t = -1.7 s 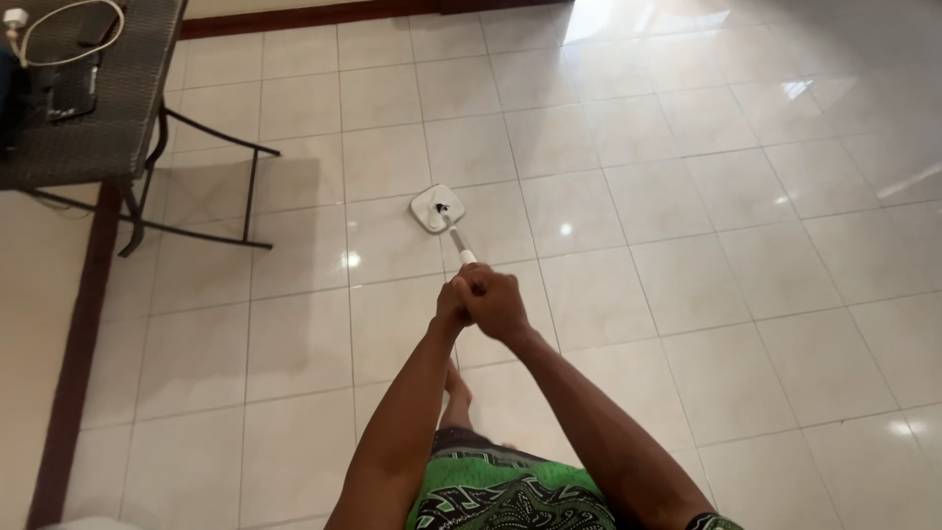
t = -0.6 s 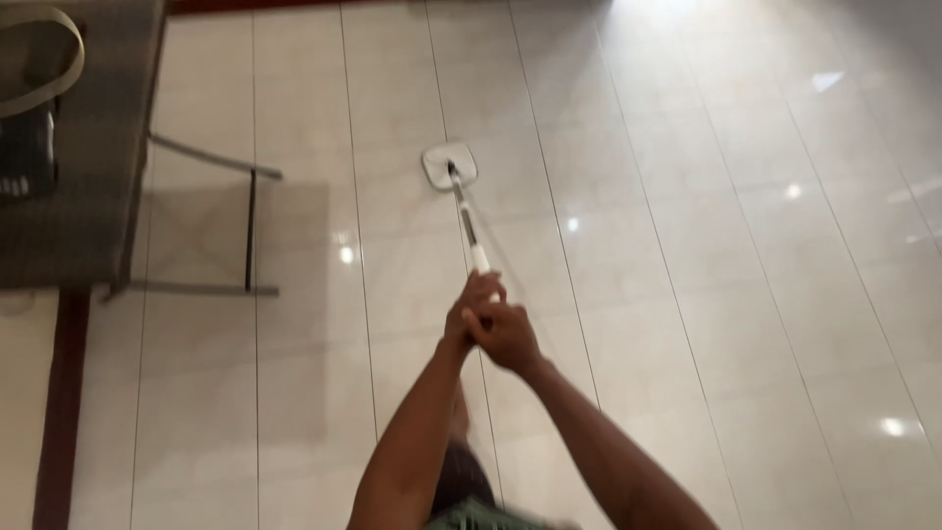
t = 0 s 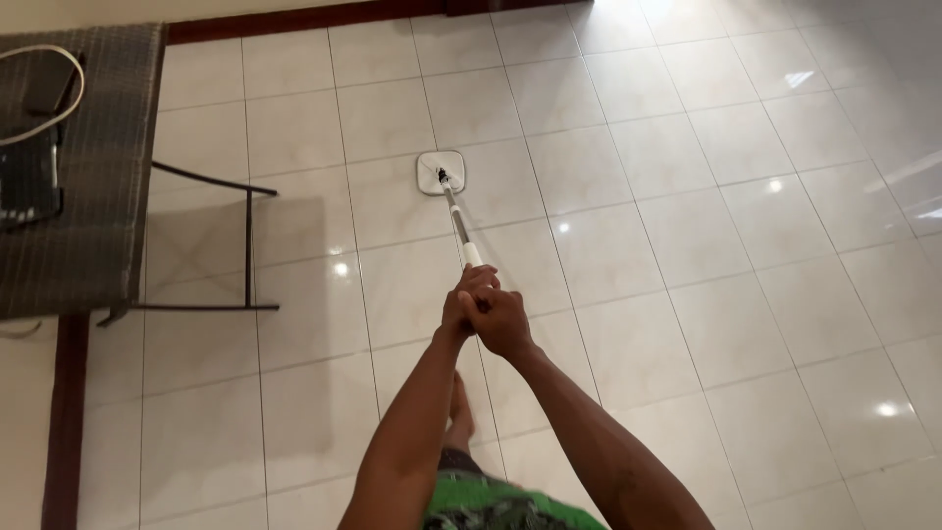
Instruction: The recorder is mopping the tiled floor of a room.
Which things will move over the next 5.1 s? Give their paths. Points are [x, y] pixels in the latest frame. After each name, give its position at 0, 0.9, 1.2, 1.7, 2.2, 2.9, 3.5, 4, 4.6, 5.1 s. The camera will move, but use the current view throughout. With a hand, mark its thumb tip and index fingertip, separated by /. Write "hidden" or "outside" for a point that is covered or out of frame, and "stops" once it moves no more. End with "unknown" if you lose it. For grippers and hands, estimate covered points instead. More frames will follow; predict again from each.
white square-headed mop: [455, 211] [500, 317] [486, 222] [475, 106] [516, 193] [582, 270] [526, 80] [552, 109] [646, 235] [624, 166]
left hand: [496, 290]/[494, 288] [523, 365]/[517, 347] [518, 299]/[517, 297] [498, 203]/[501, 197] [538, 268]/[542, 261] [605, 323]/[602, 323] [549, 173]/[550, 175] [563, 178]/[571, 180] [660, 301]/[658, 295] [643, 251]/[643, 252]
right hand: [463, 297]/[476, 310] [501, 389]/[506, 393] [489, 293]/[493, 303] [472, 181]/[482, 198] [522, 262]/[527, 263] [601, 339]/[601, 344] [528, 169]/[529, 177] [560, 177]/[560, 184] [670, 307]/[672, 316] [636, 262]/[642, 273]

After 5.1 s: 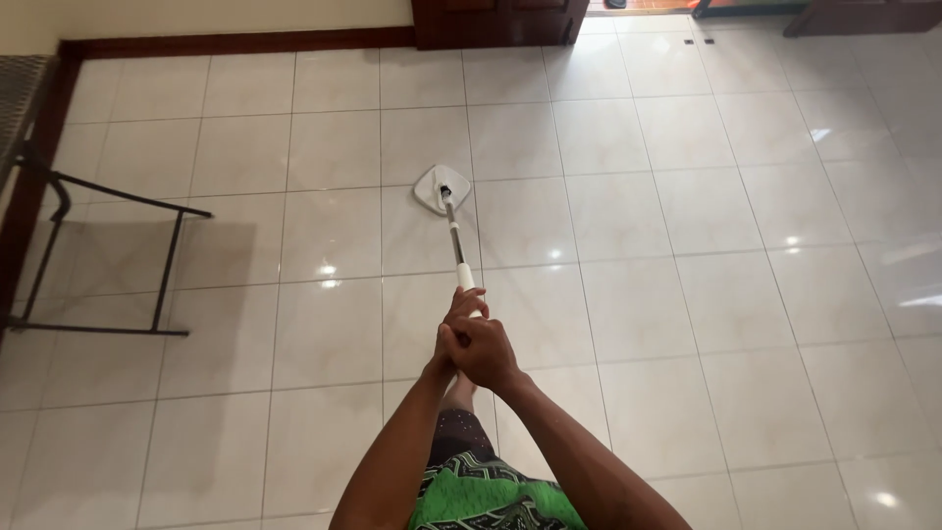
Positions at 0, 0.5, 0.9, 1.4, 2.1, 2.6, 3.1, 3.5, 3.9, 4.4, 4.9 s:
white square-headed mop: [453, 228] [429, 114] [443, 128] [510, 252] [513, 239] [468, 124] [492, 141] [553, 232] [564, 241] [492, 145] [455, 92]
left hand: [484, 315]/[484, 317] [454, 208]/[455, 203] [480, 226]/[479, 223] [543, 311]/[544, 296] [551, 304]/[549, 291] [508, 197]/[509, 192] [529, 203]/[526, 194] [587, 285]/[577, 264] [600, 298]/[587, 276] [545, 218]/[540, 208] [514, 167]/[513, 169]
right hand: [444, 330]/[454, 341] [416, 208]/[428, 222] [444, 218]/[455, 232] [534, 322]/[537, 325] [536, 315]/[540, 318] [485, 200]/[496, 211] [517, 203]/[519, 203] [590, 293]/[594, 296] [602, 308]/[606, 312] [531, 218]/[537, 224] [495, 168]/[503, 175]

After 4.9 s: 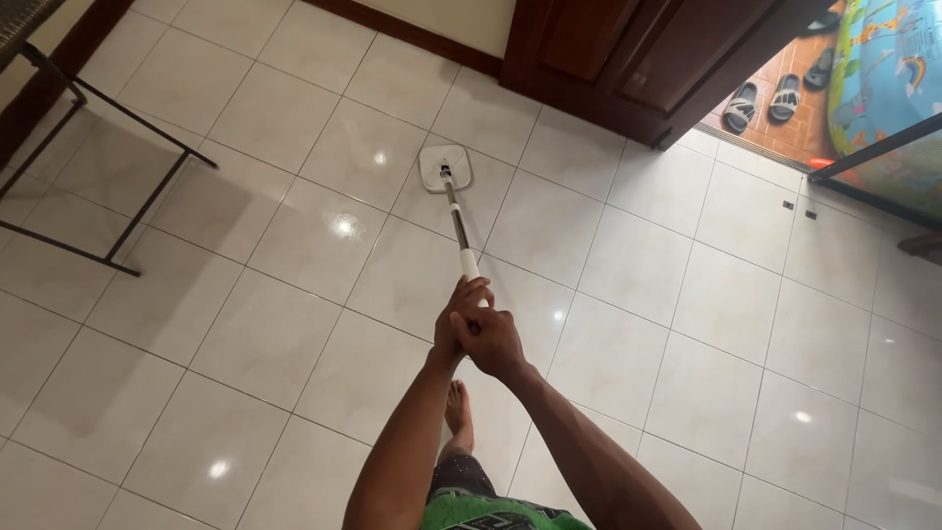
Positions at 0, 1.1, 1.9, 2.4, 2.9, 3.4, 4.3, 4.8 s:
white square-headed mop: [455, 209] [502, 385] [439, 186] [479, 253] [530, 367] [513, 323] [425, 181] [473, 271]
left hand: [489, 307]/[489, 307] [531, 435]/[526, 407] [490, 265]/[487, 261] [523, 316]/[523, 313] [570, 402]/[564, 381] [560, 375]/[559, 373] [480, 251]/[484, 247] [491, 312]/[512, 306]
right hand: [455, 318]/[463, 326] [513, 481]/[522, 479] [462, 279]/[464, 278] [507, 345]/[512, 349] [577, 458]/[579, 453] [548, 414]/[552, 412] [461, 273]/[468, 276] [511, 360]/[518, 358]

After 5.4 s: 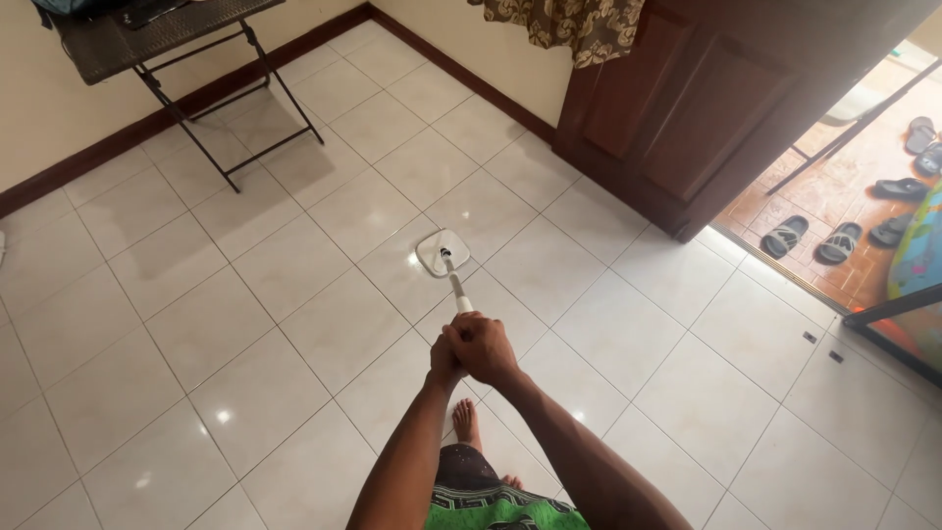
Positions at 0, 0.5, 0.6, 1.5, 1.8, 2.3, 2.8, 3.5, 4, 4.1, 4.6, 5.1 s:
white square-headed mop: [452, 274] [418, 220] [411, 195] [420, 182] [443, 218] [451, 242] [403, 165] [396, 154] [415, 236] [424, 246] [403, 220] [366, 157]
left hand: [469, 334]/[475, 324] [452, 292]/[454, 283] [438, 270]/[443, 263] [457, 254]/[456, 247] [479, 295]/[477, 289] [482, 308]/[483, 301] [440, 234]/[442, 231] [415, 213]/[429, 206] [466, 299]/[458, 285] [467, 317]/[458, 302] [452, 284]/[446, 267] [419, 222]/[418, 219]
right hand: [446, 331]/[453, 338] [396, 291]/[405, 298] [383, 260]/[389, 265] [423, 235]/[427, 243] [452, 287]/[453, 292] [456, 302]/[467, 312] [404, 211]/[411, 220] [395, 188]/[403, 196] [432, 276]/[438, 283] [434, 285]/[441, 291] [415, 264]/[426, 271] [386, 217]/[395, 225]

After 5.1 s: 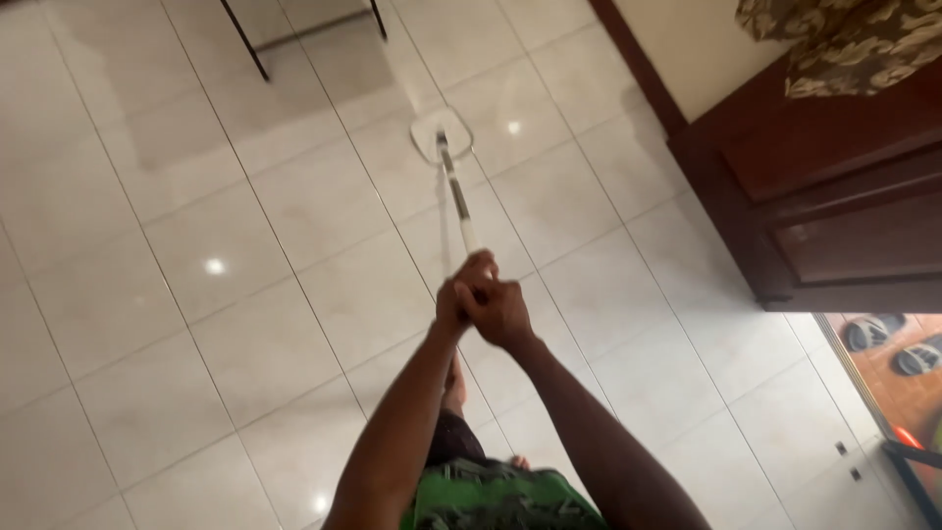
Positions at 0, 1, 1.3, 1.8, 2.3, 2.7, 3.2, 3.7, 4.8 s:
white square-headed mop: [452, 178] [478, 272] [495, 304] [458, 267] [420, 170] [444, 185] [493, 274] [493, 271] [438, 155]
left hand: [495, 283]/[493, 276] [522, 352]/[520, 339] [531, 374]/[529, 354] [495, 339]/[499, 333] [457, 253]/[458, 244] [487, 260]/[486, 247] [544, 318]/[533, 300] [537, 317]/[531, 306] [496, 228]/[493, 223]
right hand: [459, 288]/[466, 293] [500, 366]/[506, 371] [511, 396]/[517, 398] [469, 374]/[480, 378] [418, 270]/[425, 275] [462, 276]/[466, 278] [544, 364]/[550, 369] [530, 363]/[543, 368] [478, 243]/[499, 255]

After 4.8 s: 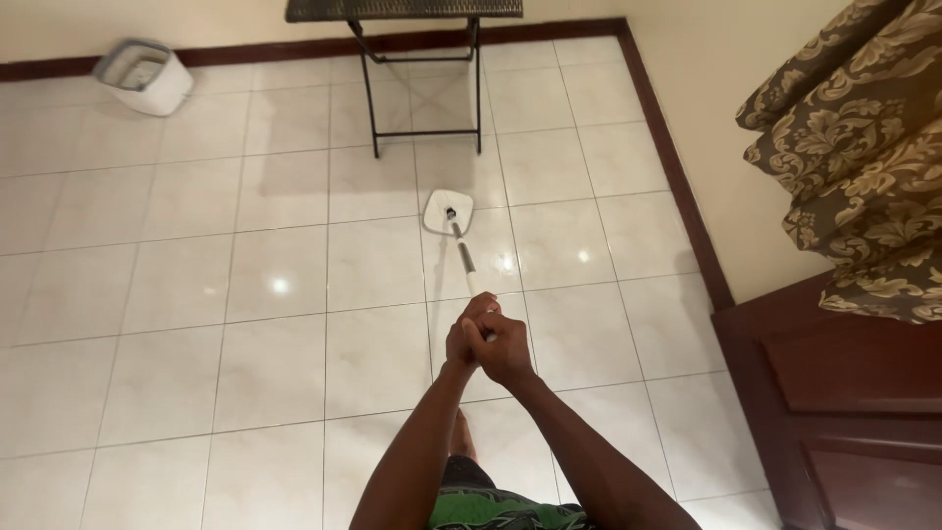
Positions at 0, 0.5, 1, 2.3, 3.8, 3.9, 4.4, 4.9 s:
white square-headed mop: [461, 243] [460, 333] [461, 336] [404, 291] [348, 231] [348, 229] [342, 276] [351, 374]
left hand: [494, 320]/[494, 315] [509, 387]/[504, 378] [507, 391]/[503, 383] [450, 350]/[446, 337] [395, 322]/[395, 317] [393, 321]/[392, 317] [397, 354]/[396, 342] [421, 422]/[416, 408]
right hand: [466, 324]/[481, 341] [489, 419]/[508, 434] [484, 426]/[501, 439] [418, 371]/[434, 382] [353, 327]/[365, 341] [352, 326]/[365, 341] [349, 358]/[361, 370] [370, 443]/[372, 444]

